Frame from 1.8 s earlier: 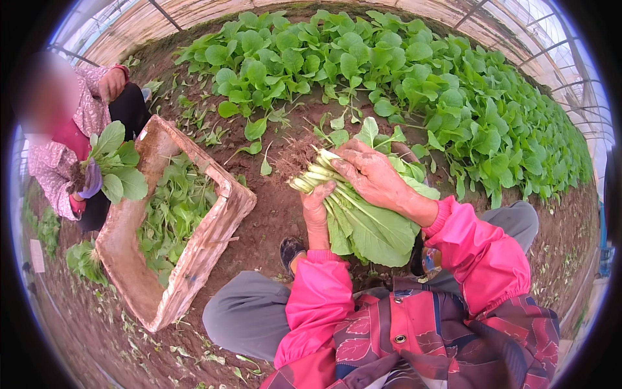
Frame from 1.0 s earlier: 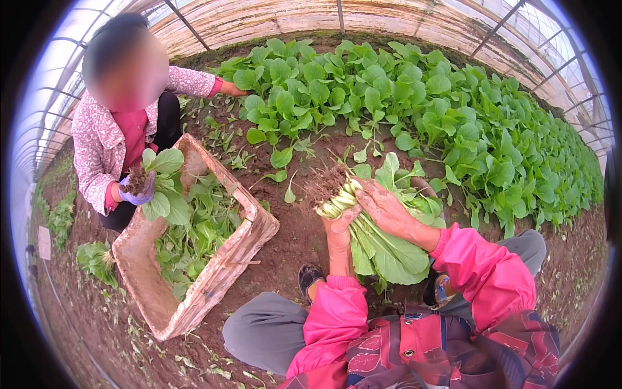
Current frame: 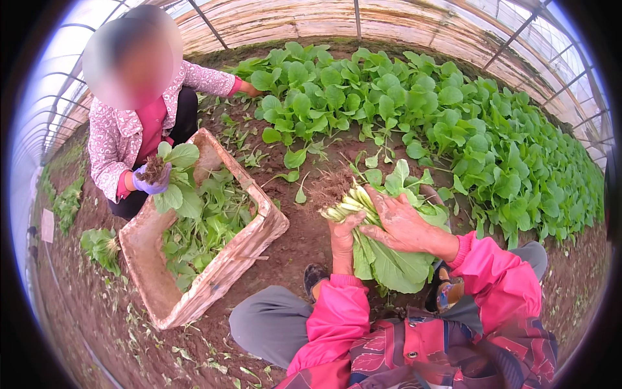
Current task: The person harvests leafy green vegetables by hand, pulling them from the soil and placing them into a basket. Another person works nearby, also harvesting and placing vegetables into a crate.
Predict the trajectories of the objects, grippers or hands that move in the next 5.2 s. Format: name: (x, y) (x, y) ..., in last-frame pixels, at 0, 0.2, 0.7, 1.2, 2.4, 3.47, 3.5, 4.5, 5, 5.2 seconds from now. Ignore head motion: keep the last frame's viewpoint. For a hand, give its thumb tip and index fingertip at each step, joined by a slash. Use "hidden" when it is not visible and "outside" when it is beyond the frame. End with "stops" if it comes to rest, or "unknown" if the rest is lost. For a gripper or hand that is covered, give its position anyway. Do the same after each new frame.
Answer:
bunch of leafy greens with roots: (374, 233) (372, 230) (373, 204) (321, 158) (306, 167) (297, 176) (297, 176) (309, 177) (296, 178) (275, 177)
left hand: (362, 215)/(355, 194) (362, 214)/(356, 195) (368, 189)/(361, 171) (324, 138)/(314, 115) (301, 143)/(295, 123) (290, 150)/(274, 115) (290, 151)/(275, 116) (301, 149)/(280, 117) (296, 150)/(283, 122) (273, 147)/(267, 125)
right hand: (365, 231)/(373, 187) (365, 233)/(372, 185) (372, 209)/(378, 168) (326, 167)/(328, 110) (316, 168)/(316, 118) (304, 163)/(309, 112) (305, 161)/(308, 113) (311, 160)/(305, 143) (295, 168)/(288, 153) (267, 165)/(260, 155)

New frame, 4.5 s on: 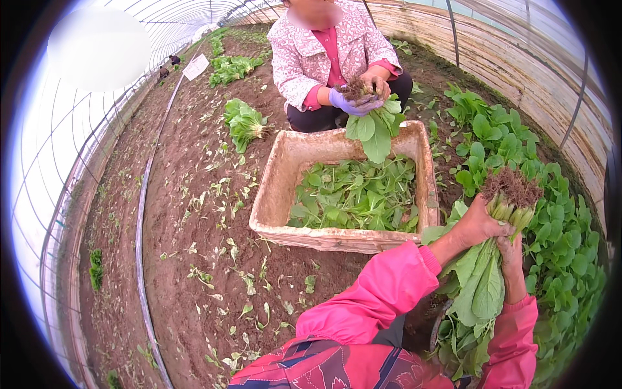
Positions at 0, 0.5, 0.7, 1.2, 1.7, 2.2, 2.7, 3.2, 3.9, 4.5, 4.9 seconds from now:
bunch of leafy greens with roots: (491, 248) (486, 242) (479, 230) (454, 195) (422, 169) (412, 151) hidden hidden hidden hidden hidden
round blue-gray basin: (459, 340) (459, 340) (459, 340) (459, 340) (459, 340) (459, 340) (459, 340) (461, 330) (457, 344) (522, 308) (509, 229)
left hand: (511, 231)/(515, 196) (508, 230)/(514, 202) (498, 212)/(503, 192) (449, 139)/(431, 158) (414, 154)/(416, 144) (370, 73)/(371, 67) (374, 156)/(377, 157) (478, 262)/(477, 253) (434, 321)/(431, 318) (491, 236)/(484, 231) (402, 199)/(394, 192)
right hand: (499, 238)/(499, 218) (488, 234)/(490, 217) (481, 217)/(479, 204) (452, 180)/(449, 172) (425, 153)/(426, 149) (403, 129)/(416, 123) (455, 227)/(468, 200) (500, 345)/(503, 343) (512, 349)/(512, 347) unknown

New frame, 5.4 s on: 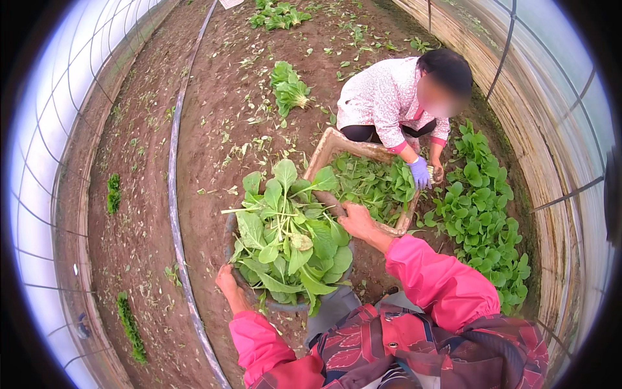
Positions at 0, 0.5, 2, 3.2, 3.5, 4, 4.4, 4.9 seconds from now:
round blue-gray basin: (288, 251) (206, 265) (294, 17) (390, 22) (415, 16) (441, 3) (451, 14) (447, 13)
left hand: (229, 267)/(229, 264) (157, 268)/(160, 269) (266, 8)/(268, 9) (384, 8)/(385, 11) (400, 7)/(402, 8) (429, 5)/(431, 7) (444, 7)/(445, 9) (450, 15)/(449, 14)
right hand: (341, 219)/(343, 212) (233, 228)/(238, 227) (324, 20)/(326, 23) (404, 36)/(405, 40) (431, 32)/(433, 35) (459, 20)/(463, 21) (451, 26)/(457, 28) (372, 49)/(372, 52)

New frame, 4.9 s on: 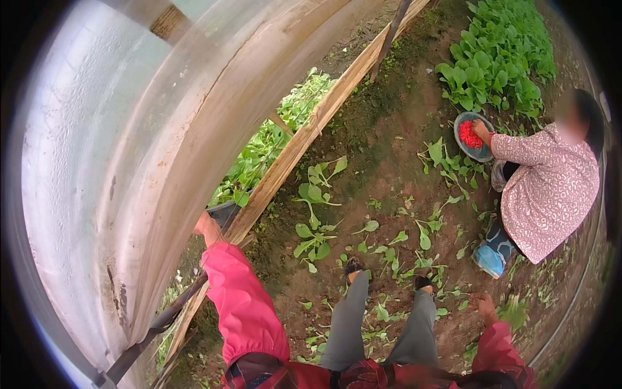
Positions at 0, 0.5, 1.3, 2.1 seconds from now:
round blue-gray basin: (224, 212) (254, 140) (251, 194) (273, 229)
left hand: (195, 203)/(190, 208) (262, 166)/(255, 162) (266, 239)/(265, 237) (324, 254)/(323, 250)
right hand: (472, 299)/(469, 296) (447, 303)/(444, 299) (443, 302)/(439, 297) (483, 292)/(480, 287)

